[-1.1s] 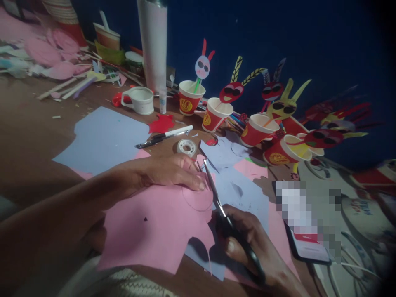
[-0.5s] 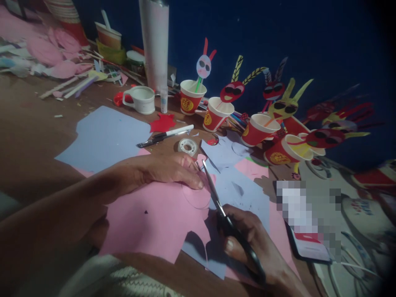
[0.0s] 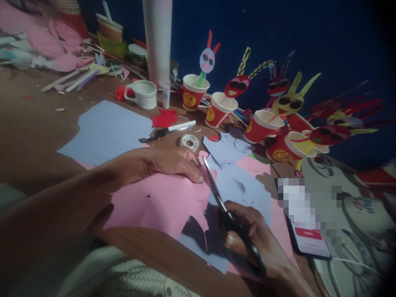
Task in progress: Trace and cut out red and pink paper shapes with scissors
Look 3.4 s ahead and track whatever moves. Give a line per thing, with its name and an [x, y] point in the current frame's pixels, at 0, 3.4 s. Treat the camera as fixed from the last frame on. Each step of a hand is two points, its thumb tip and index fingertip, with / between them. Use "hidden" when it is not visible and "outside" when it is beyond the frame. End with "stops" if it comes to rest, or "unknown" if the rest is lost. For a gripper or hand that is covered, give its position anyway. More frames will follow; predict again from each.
black-handled scissors: [225, 214] [267, 107]
pink paper with traced circle: [162, 202] [209, 74]
left hand: [202, 180]/[202, 185] [250, 96]/[246, 126]
right hand: [217, 238]/[223, 232] [271, 115]/[232, 125]

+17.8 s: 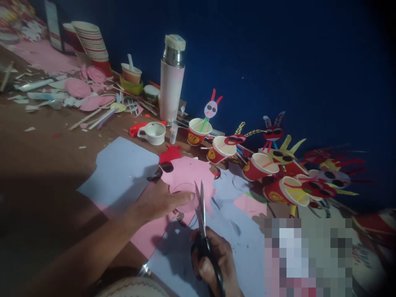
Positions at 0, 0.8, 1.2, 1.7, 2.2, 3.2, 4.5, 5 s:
right hand: [199, 261]/[191, 242] [198, 260]/[191, 243] [198, 260]/[191, 244] [192, 263]/[190, 248] [193, 266]/[191, 251] [194, 268]/[191, 252] [197, 261]/[190, 248] [192, 264]/[192, 253]

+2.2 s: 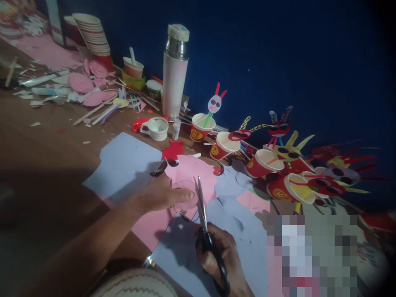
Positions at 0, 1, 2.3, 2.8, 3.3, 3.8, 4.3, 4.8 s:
pink paper with traced circle: [191, 180] [191, 181] [197, 179] [199, 180] [196, 181] [198, 184] [198, 185] [203, 184]

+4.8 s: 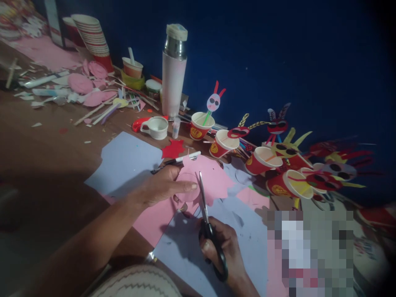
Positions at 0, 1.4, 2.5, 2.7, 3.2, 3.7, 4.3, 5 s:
pink paper with traced circle: [202, 180] [201, 182] [204, 186] [206, 185] [206, 188] [204, 190] stops
left hand: [199, 186]/[193, 193] [194, 190]/[197, 188] [193, 192]/[200, 177] [200, 189]/[203, 191] [195, 186]/[195, 181] [196, 188]/[197, 183] [194, 188]/[200, 174] [193, 189]/[196, 181]
right hand: [196, 245]/[201, 241] [194, 249]/[194, 239] [192, 252]/[195, 241] [194, 245]/[196, 238] [198, 249]/[193, 235] [195, 249]/[192, 237] stops

